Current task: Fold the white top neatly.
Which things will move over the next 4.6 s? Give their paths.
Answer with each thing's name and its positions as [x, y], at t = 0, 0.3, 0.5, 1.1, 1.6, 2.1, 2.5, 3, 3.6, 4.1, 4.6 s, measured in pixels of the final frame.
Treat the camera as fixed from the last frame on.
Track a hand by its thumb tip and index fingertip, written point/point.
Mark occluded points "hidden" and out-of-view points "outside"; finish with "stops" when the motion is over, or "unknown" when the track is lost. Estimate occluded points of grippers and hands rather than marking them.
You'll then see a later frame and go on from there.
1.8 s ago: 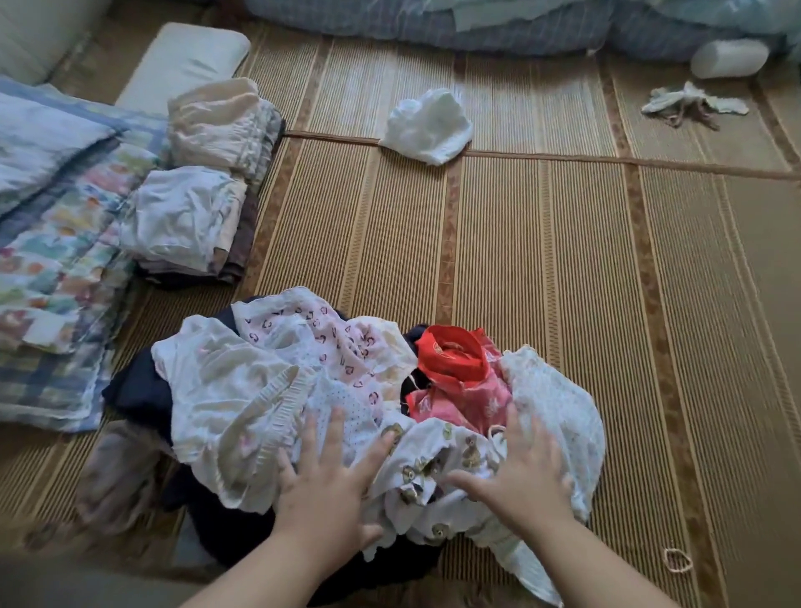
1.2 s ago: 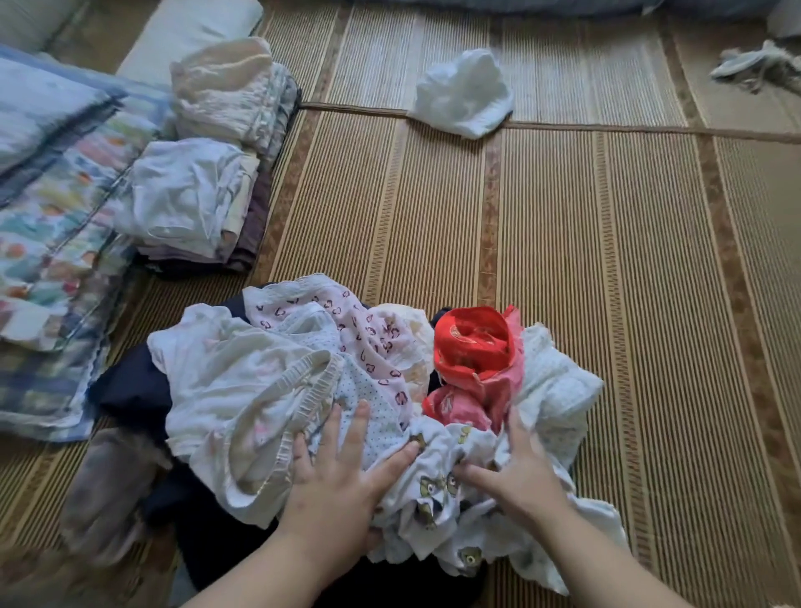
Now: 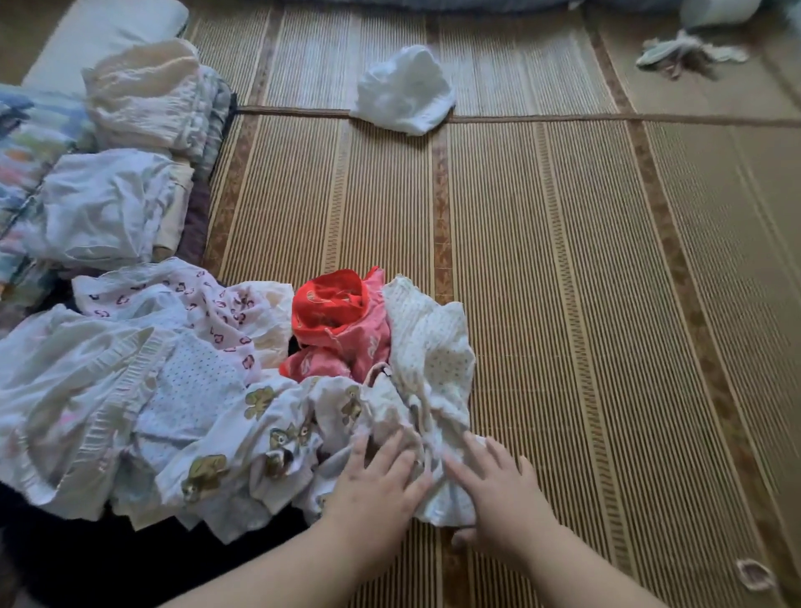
white ribbed top with small dots: [432, 376] [442, 363] [475, 353] hidden hidden hidden outside [642, 440] [587, 405] [601, 399] [586, 414]
left hand: [398, 504]/[433, 451] [446, 496]/[447, 447] [516, 460]/[481, 444] unknown
right hand: [452, 522]/[445, 444] [495, 433]/[478, 441] [553, 374]/[546, 401] unknown

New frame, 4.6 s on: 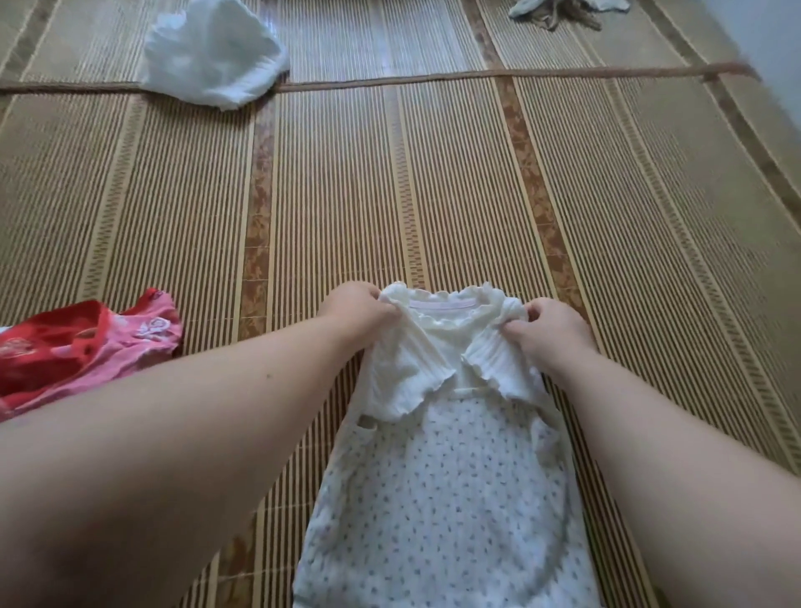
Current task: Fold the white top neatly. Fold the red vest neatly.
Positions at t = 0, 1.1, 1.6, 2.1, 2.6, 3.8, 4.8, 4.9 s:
white ribbed top with small dots: [448, 458] [438, 462] [461, 434] [472, 428] [455, 470] [482, 261] [492, 265] [492, 265]
red patterned vest: [85, 349] [85, 349] [85, 349] [85, 349] [85, 349] [85, 349] [87, 377] [65, 390]
left hand: [394, 309]/[392, 317] [305, 575]/[334, 518] outside/[513, 558] [381, 528]/[418, 486] [401, 451]/[409, 455] [440, 308]/[475, 263] [14, 432]/outside outside
right hand: [506, 318]/[514, 324] [480, 571]/[492, 534] [508, 418]/[512, 375] [478, 594]/[465, 541] [517, 489]/[500, 489] [502, 325]/[511, 276] [77, 418]/[101, 392] [69, 397]/[90, 396]

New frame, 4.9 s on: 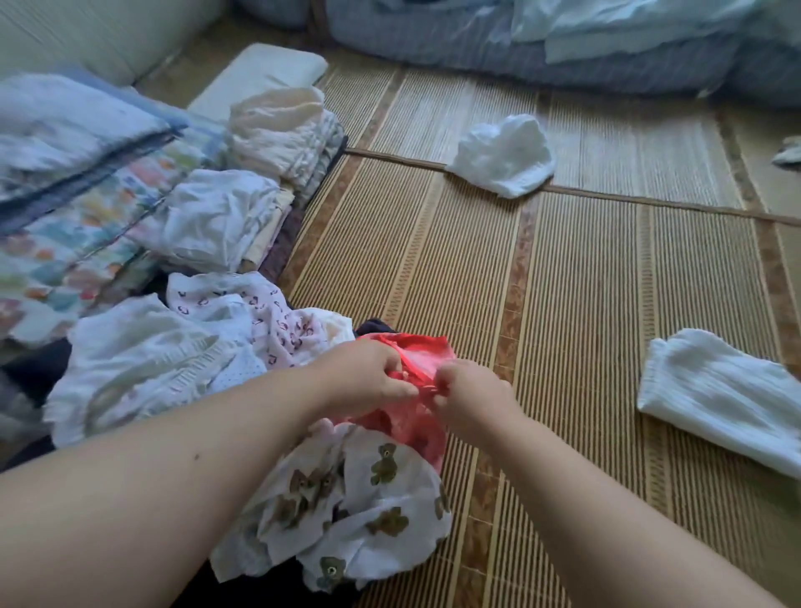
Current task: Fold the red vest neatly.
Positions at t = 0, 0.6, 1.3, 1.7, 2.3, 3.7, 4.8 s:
red patterned vest: [411, 382] outside outside outside outside outside outside
left hand: [416, 387]/[391, 391] outside outside outside outside [548, 371]/[566, 395] outside
right hand: [424, 391]/[430, 394] outside outside outside outside outside unknown

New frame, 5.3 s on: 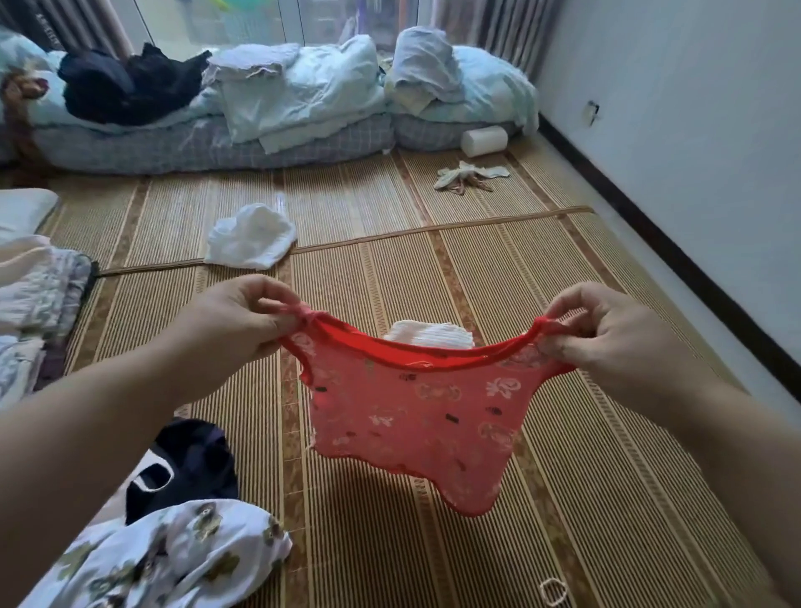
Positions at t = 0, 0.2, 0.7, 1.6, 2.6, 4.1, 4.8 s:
red patterned vest: [419, 407] [423, 405] [420, 393] [420, 515] [405, 466] [446, 510] [449, 490]
left hand: [299, 322]/[304, 311] [307, 329]/[320, 299] [305, 364]/[295, 368] [350, 388]/[347, 393] [362, 517]/[355, 469] [395, 500]/[405, 522] [428, 489]/[422, 420]
right hand: [540, 335]/[540, 322] [543, 347]/[530, 315] [535, 367]/[541, 359] [509, 401]/[493, 395] [430, 511]/[440, 480] [489, 529]/[474, 530] [485, 475]/[496, 465]

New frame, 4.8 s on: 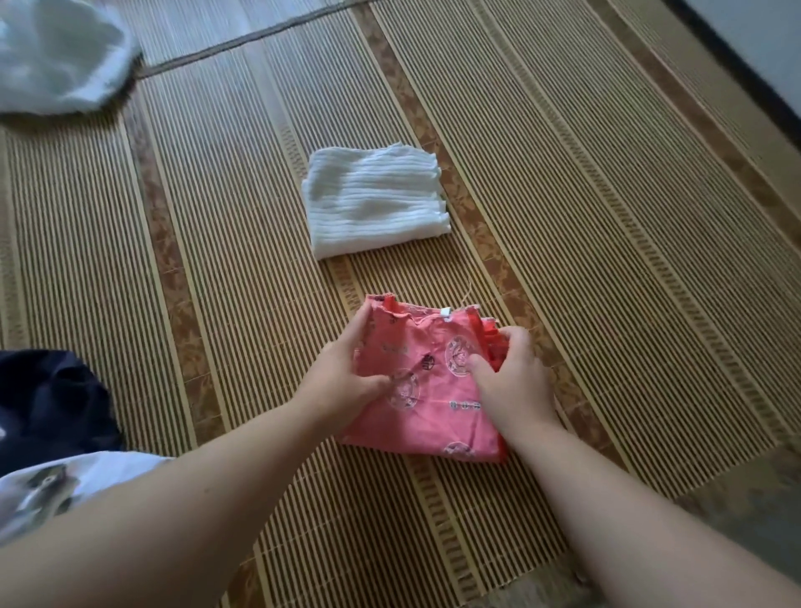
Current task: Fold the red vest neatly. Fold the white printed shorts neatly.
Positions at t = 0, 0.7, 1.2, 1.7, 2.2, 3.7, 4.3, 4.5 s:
red patterned vest: [425, 379] [401, 222] [370, 200] [352, 203] stops
white bear-print shorts: [63, 489] [63, 489] [63, 489] [63, 489] outside hidden hidden hidden
left hand: [394, 384]/[372, 292] [343, 250]/[338, 160] [348, 230]/[307, 187] [245, 381]/[211, 308] outside unknown
right hand: [473, 351]/[488, 335] [455, 201]/[453, 155] [387, 215]/[404, 165] [222, 341]/[206, 270] [117, 480]/[126, 491] unknown

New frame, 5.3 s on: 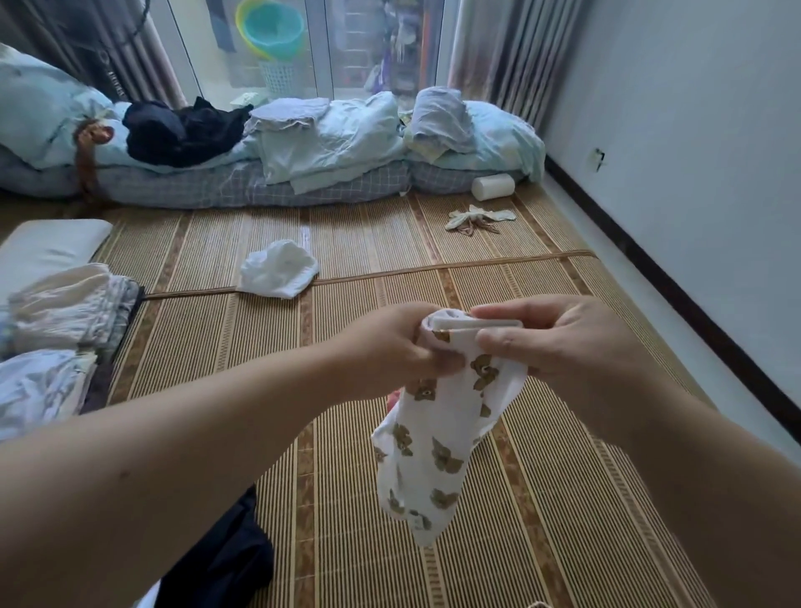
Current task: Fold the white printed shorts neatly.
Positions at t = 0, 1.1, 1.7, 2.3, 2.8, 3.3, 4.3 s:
white bear-print shorts: [441, 420] [550, 385] [478, 564] [465, 560] [460, 551] [458, 542] [455, 495]
left hand: [466, 368]/[469, 349] [540, 277]/[523, 287] outside [432, 569]/[439, 535] [405, 607]/[434, 587] [430, 530]/[420, 547] [417, 506]/[435, 470]
right hand: [481, 342]/[469, 321] [600, 301]/[600, 286] outside [486, 581]/[485, 543] outside [503, 531]/[489, 544] [482, 517]/[477, 480]

